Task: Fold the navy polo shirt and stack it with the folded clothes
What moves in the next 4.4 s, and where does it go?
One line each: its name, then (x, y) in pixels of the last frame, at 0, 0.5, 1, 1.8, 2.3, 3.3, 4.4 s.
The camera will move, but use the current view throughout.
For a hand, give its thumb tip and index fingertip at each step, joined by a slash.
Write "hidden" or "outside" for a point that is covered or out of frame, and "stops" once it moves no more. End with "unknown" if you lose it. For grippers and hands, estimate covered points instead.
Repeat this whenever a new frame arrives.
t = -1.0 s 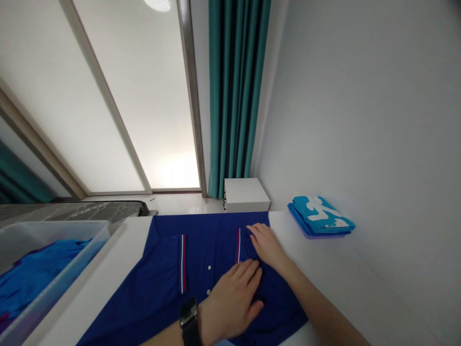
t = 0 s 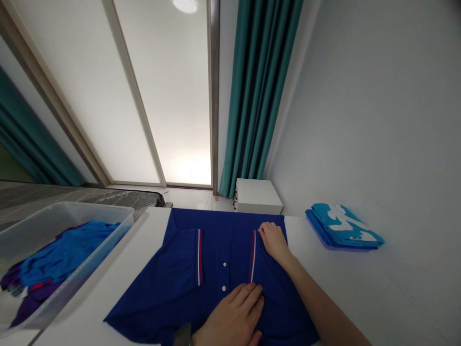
left hand: (264, 337)/(267, 300) outside/(266, 302) (255, 294)/(264, 276) (265, 264)/(275, 245) (282, 270)/(274, 245) (277, 255)/(275, 239) (264, 276)/(270, 253)
right hand: (260, 228)/(260, 233) (261, 226)/(261, 230) (260, 228)/(260, 231) (289, 231)/(277, 226) (283, 257)/(282, 239) (277, 247)/(275, 232) (278, 269)/(276, 249)

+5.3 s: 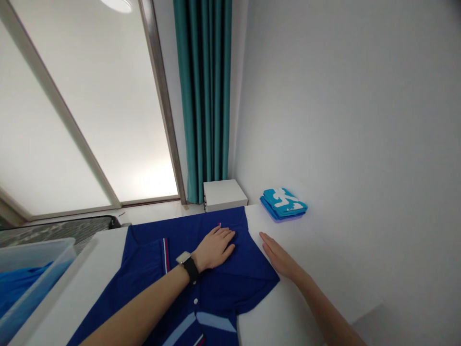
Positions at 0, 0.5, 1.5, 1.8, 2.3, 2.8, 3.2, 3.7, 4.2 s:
left hand: (234, 247)/(237, 235) (259, 253)/(254, 234) (246, 248)/(242, 231) (215, 261)/(214, 240) (167, 276)/(167, 254) (162, 280)/(166, 256) (165, 288)/(170, 263) (164, 280)/(164, 258) (163, 283)/(164, 261)
right hand: (262, 244)/(258, 234) (266, 254)/(261, 241) (258, 265)/(256, 247) (236, 263)/(235, 243) (202, 270)/(204, 248) (221, 271)/(219, 273) (222, 270)/(221, 277) (225, 253)/(222, 241) (216, 246)/(219, 230)

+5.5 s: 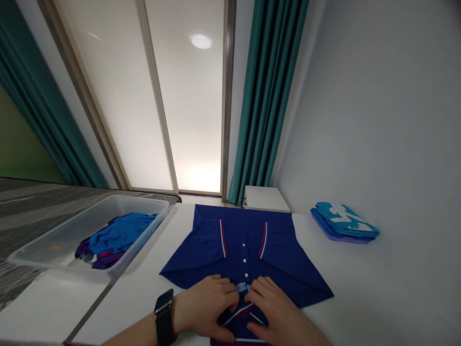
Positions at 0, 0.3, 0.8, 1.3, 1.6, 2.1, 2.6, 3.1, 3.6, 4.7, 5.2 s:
navy polo shirt: (244, 254) (244, 254) (245, 255) (244, 247) (244, 244) (243, 239) (243, 239) (243, 239) (243, 240) (238, 244) (238, 247)
left hand: (233, 338)/(232, 315) (226, 325)/(226, 322) (215, 342)/(222, 325) (224, 255)/(223, 258) (224, 244)/(223, 244) (226, 237)/(226, 236) (208, 247)/(205, 252) (203, 260)/(197, 265) (197, 258)/(188, 265) (210, 240)/(212, 226) (209, 244)/(211, 229)
right hand: (251, 329)/(246, 309) (255, 324)/(249, 313) (260, 310)/(255, 313) (282, 289)/(274, 276) (274, 266)/(273, 269) (265, 245)/(266, 243) (279, 258)/(283, 265) (280, 260)/(284, 264) (283, 263)/(289, 271) (267, 244)/(267, 232) (265, 249)/(265, 235)

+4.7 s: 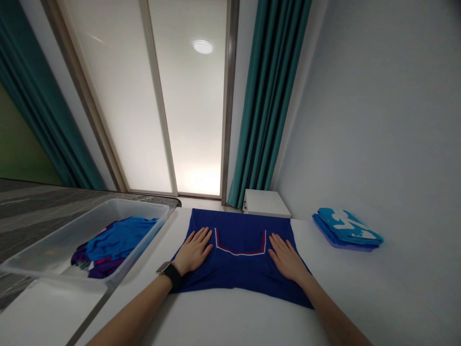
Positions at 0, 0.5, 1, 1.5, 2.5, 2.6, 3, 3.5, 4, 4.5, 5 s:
navy polo shirt: (240, 251) (240, 254) (238, 263) (237, 269) (236, 265) stops
left hand: (211, 247)/(213, 232) (210, 251)/(212, 235) (205, 262)/(208, 245) (203, 268)/(206, 249) (195, 227)/(194, 218) (195, 228)/(193, 218) (194, 228)/(193, 219) (209, 229)/(208, 218) (208, 230)/(208, 219) (216, 229)/(213, 220) (217, 234)/(215, 224)

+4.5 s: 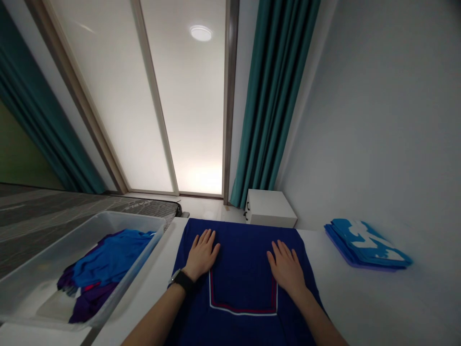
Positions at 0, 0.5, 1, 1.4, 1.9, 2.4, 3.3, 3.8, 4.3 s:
navy polo shirt: (243, 285) (243, 286) (243, 289) (244, 298) (244, 300) (243, 286) (244, 280) hidden hidden
left hand: (217, 245)/(214, 233) (219, 251)/(217, 237) (218, 256)/(216, 241) (217, 262)/(215, 246) (215, 261)/(213, 247) (200, 239)/(199, 229) (192, 219)/(190, 215) unknown
right hand: (269, 254)/(274, 244) (266, 258)/(273, 245) (267, 263)/(274, 249) (269, 271)/(276, 255) (269, 270)/(275, 256) (250, 260)/(250, 245) (249, 260)/(249, 245) unknown

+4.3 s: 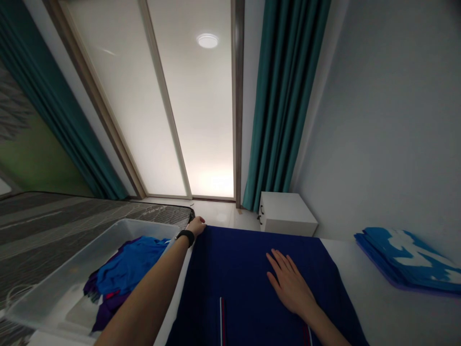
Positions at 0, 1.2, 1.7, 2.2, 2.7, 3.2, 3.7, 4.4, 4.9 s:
navy polo shirt: hidden (264, 296) (264, 296) (259, 294) (257, 288) (258, 289) (259, 290) (259, 297) (262, 298)
right hand: (268, 273)/(267, 255) (268, 274)/(267, 255) (268, 271)/(267, 256) (297, 259)/(292, 249) (322, 242)/(323, 242) (326, 238)/(323, 235) (325, 253)/(320, 250) (322, 266)/(320, 265) (328, 257)/(328, 261)

